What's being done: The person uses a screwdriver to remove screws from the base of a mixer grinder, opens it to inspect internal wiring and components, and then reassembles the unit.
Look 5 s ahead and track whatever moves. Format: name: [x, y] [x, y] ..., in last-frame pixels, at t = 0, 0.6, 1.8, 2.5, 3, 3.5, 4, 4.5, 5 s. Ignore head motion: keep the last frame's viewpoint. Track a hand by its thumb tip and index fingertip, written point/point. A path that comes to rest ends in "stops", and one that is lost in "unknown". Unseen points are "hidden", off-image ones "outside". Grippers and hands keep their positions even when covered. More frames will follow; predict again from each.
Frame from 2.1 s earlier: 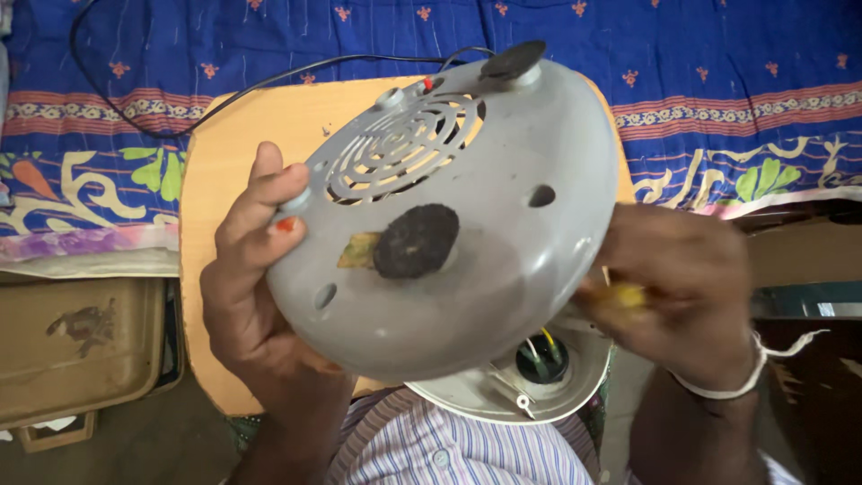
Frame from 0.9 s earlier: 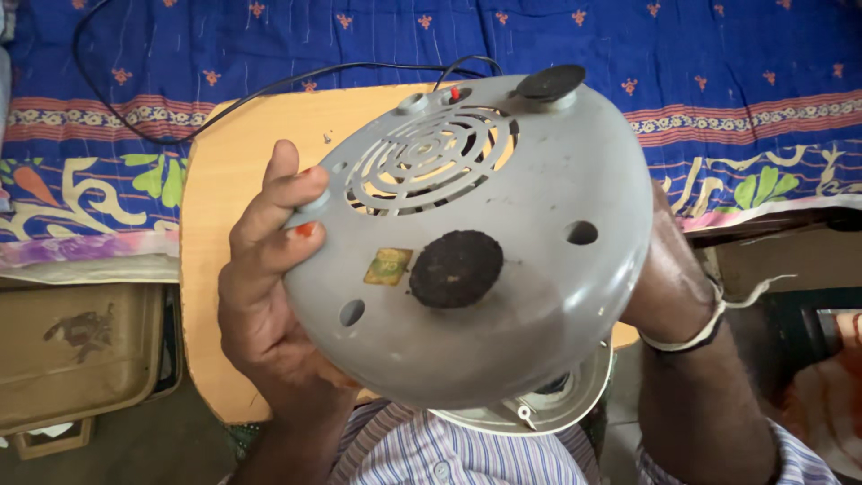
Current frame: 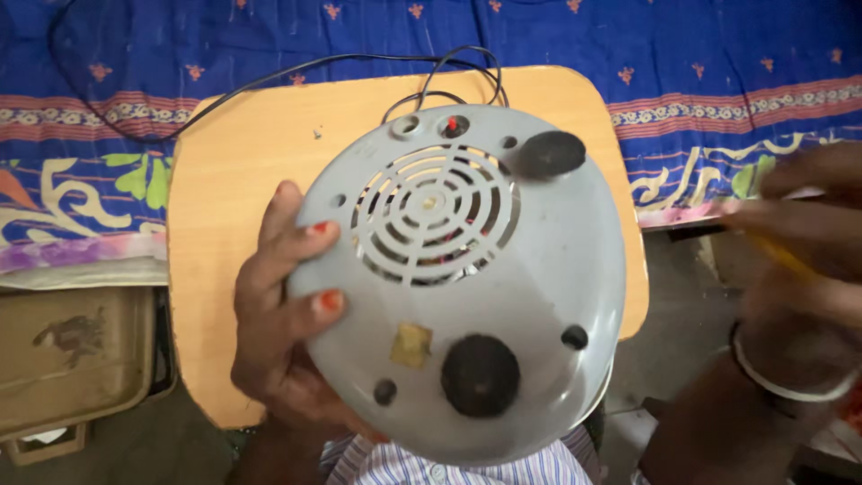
grey vented mixer base cover: [458, 280] [433, 275] [434, 232] [465, 261] [485, 261] [497, 271] [480, 229] [536, 140] [561, 175]
yellow-handled screwdriver: [778, 252] [674, 230] [597, 336] [661, 377] [699, 321] [747, 250] [734, 203] [761, 279] outside
left hand: [392, 443]/[336, 292] [347, 335]/[297, 281] [327, 279]/[295, 241] [303, 363]/[317, 238] [332, 358]/[327, 245] [390, 353]/[354, 276] [255, 96]/[389, 22] [353, 16]/[417, 3] [377, 56]/[471, 34]
right hand: [708, 263]/[724, 239] [630, 189]/[627, 170] [517, 305]/[552, 274] [605, 305]/[635, 277] [587, 304]/[633, 250] [639, 294]/[693, 203] [733, 306]/[705, 147] [631, 306]/[682, 192] [643, 331]/[681, 172]

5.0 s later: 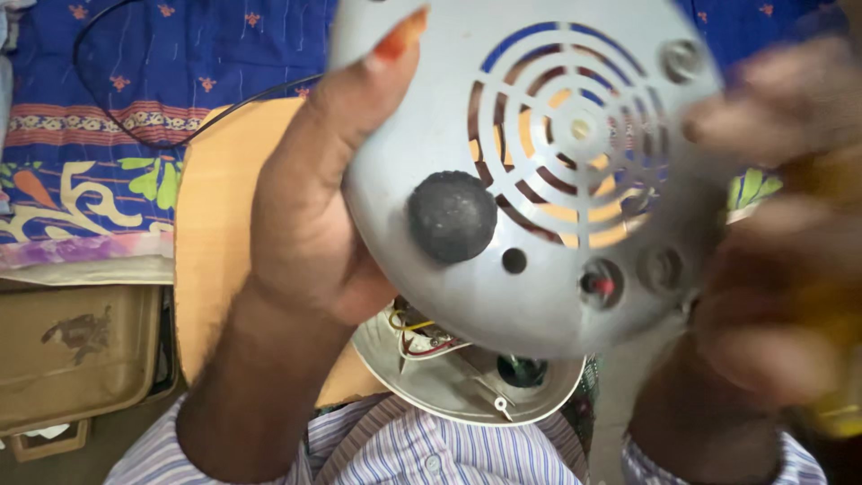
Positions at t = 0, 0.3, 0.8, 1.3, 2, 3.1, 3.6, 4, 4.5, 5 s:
grey vented mixer base cover: [539, 162] [580, 196] [649, 149] [617, 56] [574, 217] [657, 182] [685, 160] [683, 156] [648, 155] [566, 130]
yellow-handled screwdriver: [828, 256] [839, 133] outside [828, 101] [729, 354] [802, 364] [815, 391] [833, 371] [827, 116] outside
black power cord: [242, 104] [242, 104] [242, 104] [242, 104] [288, 60] [334, 68] stops
left hand: [380, 58]/[462, 43] [435, 2]/[535, 28] outside/[597, 22] [542, 225]/[495, 28] [446, 219]/[456, 151] [483, 216]/[457, 157] [451, 209]/[418, 157] [433, 179]/[440, 151] [414, 181]/[400, 100] [450, 142]/[424, 73]
right hand: [612, 299]/[643, 160] [707, 176]/[719, 42] [786, 154]/[770, 37] [766, 122]/[763, 23] [651, 301]/[710, 272] [775, 248]/[791, 212] [785, 252]/[794, 217] [768, 208]/[785, 176] [711, 208]/[773, 140] [652, 94]/[637, 39]

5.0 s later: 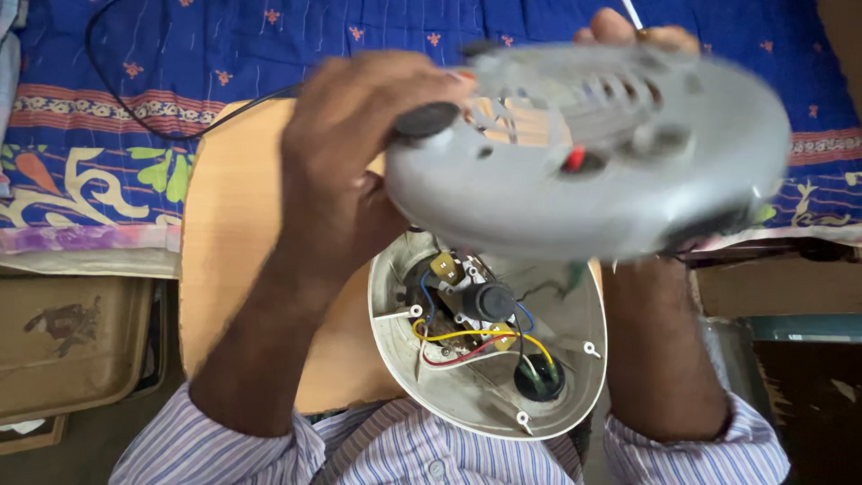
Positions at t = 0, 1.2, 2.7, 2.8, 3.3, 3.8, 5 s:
grey vented mixer base cover: [589, 148] [549, 260] [522, 203] [530, 206] [533, 254] [505, 221] [482, 222]
yellow-handled screwdriver: [633, 16] [551, 54] [611, 324] [612, 323] [622, 326] [631, 329] [647, 335]
left hand: [476, 155]/[459, 86] [484, 299]/[500, 226] [450, 235]/[419, 185] [460, 239]/[423, 192] [401, 320]/[375, 229] [433, 279]/[392, 223] [421, 260]/[380, 230]
right hand: [670, 117]/[657, 64] [579, 135]/[552, 90] [569, 264]/[576, 217] [599, 237]/[606, 184] [618, 255]/[629, 189] [585, 261]/[611, 174] [617, 300]/[608, 267]

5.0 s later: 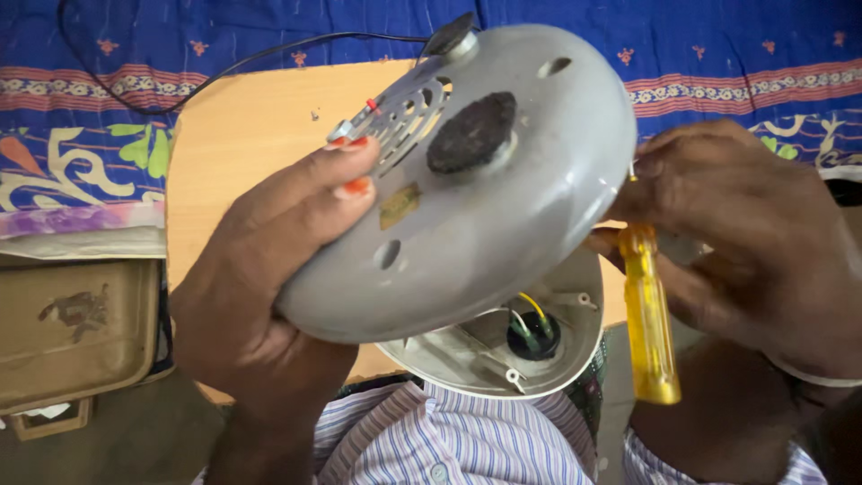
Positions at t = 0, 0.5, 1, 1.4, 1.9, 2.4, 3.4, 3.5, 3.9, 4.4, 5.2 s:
grey vented mixer base cover: [461, 189] [470, 190] [504, 142] [529, 138] [521, 175] [522, 150] [564, 189] [568, 181] [657, 121] [620, 231] [552, 258]
yellow-handled screwdriver: [646, 303] [538, 331] [551, 281] [548, 278] [566, 317] [588, 366] [785, 304] [771, 314] hidden hidden hidden
left hand: [397, 234]/[348, 203] [414, 230]/[376, 196] [422, 169]/[400, 134] [424, 171]/[407, 131] [464, 259]/[435, 169] [437, 200]/[411, 138] [468, 196]/[498, 158] [477, 202]/[512, 155] [423, 155]/[364, 70] [433, 224]/[427, 160] [407, 181]/[405, 158]
right hand: [615, 268]/[604, 232] [513, 271]/[493, 235] [515, 247]/[496, 196] [539, 213]/[528, 157] [573, 206]/[580, 140] [640, 257]/[653, 192] [690, 259]/[687, 197] [703, 259]/[698, 196] [745, 282]/[734, 220] [766, 301]/[741, 244] [693, 316]/[670, 288]

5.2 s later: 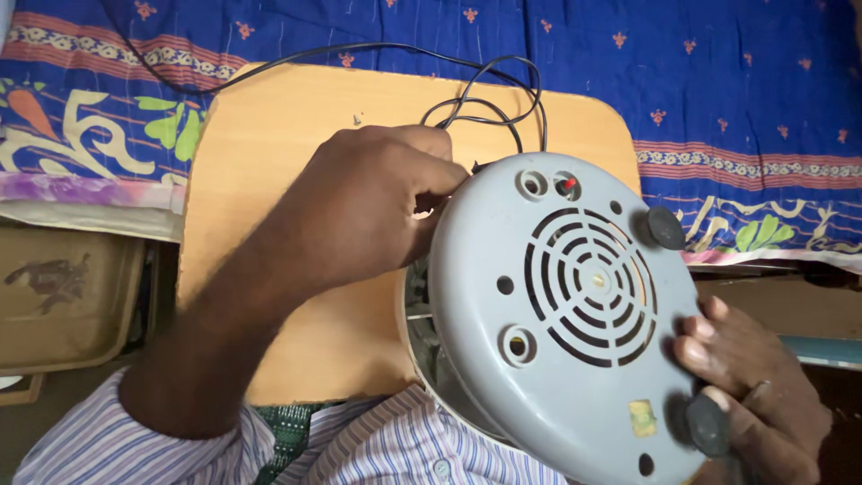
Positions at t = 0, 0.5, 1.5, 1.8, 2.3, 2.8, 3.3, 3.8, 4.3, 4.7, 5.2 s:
grey vented mixer base cover: [572, 317] [541, 318] [535, 290] [532, 291] [599, 247] [603, 248] [583, 258] [578, 260] [582, 263] [577, 271] [584, 276]
white mixer grinder body with motor: [438, 357] [438, 357] [433, 345] [516, 310] [484, 284] [480, 268] [468, 281] [544, 279] [558, 276] [557, 282] [565, 282]
yellow-handled screwdriver: hidden [687, 430] [690, 402] [644, 426] [717, 235] [756, 278] [724, 304] [729, 305] [736, 310] [729, 305] [735, 315]
black power cord: [384, 46] [376, 43] [405, 43] stops
left hand: [457, 225]/[460, 203] [449, 223]/[456, 178] [470, 232]/[480, 160] [459, 232]/[478, 156] [468, 393]/[428, 214] [427, 309]/[422, 243] [517, 355]/[476, 186] [490, 384]/[467, 186] [491, 402]/[475, 197] [491, 417]/[482, 195] [490, 409]/[495, 184]
right hand: [705, 400]/[688, 370] [659, 385]/[656, 375] [635, 452]/[661, 342] [629, 411]/[660, 360] [719, 290]/[681, 182] [763, 328]/[719, 189] [691, 326]/[674, 216] [682, 337]/[683, 224] [693, 343]/[674, 224] [689, 318]/[658, 226] [714, 342]/[671, 241]

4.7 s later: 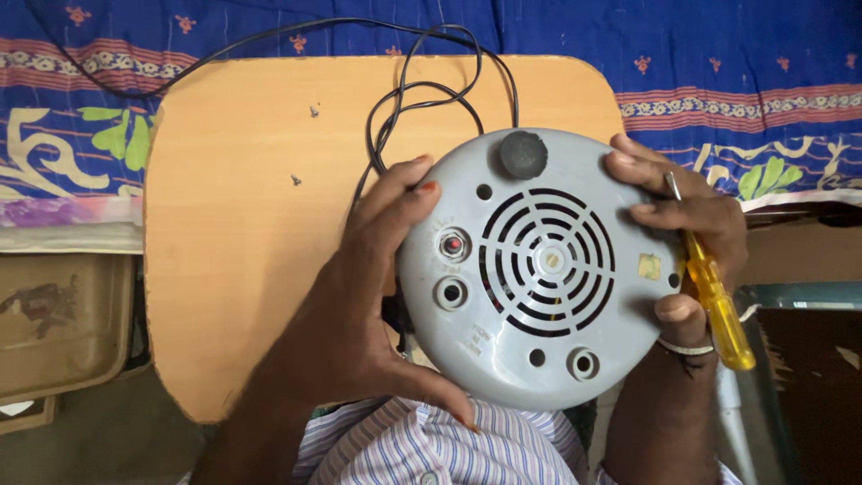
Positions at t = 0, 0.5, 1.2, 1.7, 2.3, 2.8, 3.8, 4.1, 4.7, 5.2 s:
grey vented mixer base cover: [541, 267] [551, 270] [434, 294] [448, 291] [477, 243] [458, 182] [441, 197] [456, 214] [485, 304] [455, 281]
white mixer grinder body with motor: [519, 283] [528, 281] [433, 302] [438, 307] [424, 341] [424, 341] [424, 341] [424, 341] hidden hidden
yellow-handled screwdriver: [711, 290] [719, 299] [621, 323] [626, 317] [734, 204] [780, 398] [527, 413] [508, 411] [776, 335] [672, 314]
left hand: [462, 432]/[426, 195] [463, 421]/[440, 180] [328, 445]/[324, 192] [350, 448]/[336, 194] [410, 434]/[359, 138] [265, 317]/[315, 157] [264, 327]/[318, 172] [269, 355]/[320, 179] outside/[352, 279] [371, 449]/[390, 326]
right hand: [666, 309]/[632, 204] [696, 333]/[648, 219] [568, 365]/[550, 238] [586, 358]/[563, 237] [818, 209]/[593, 145] [674, 282]/[695, 220] [460, 319]/[461, 287] [442, 321]/[464, 283] [734, 338]/[744, 190] [595, 335]/[634, 231]

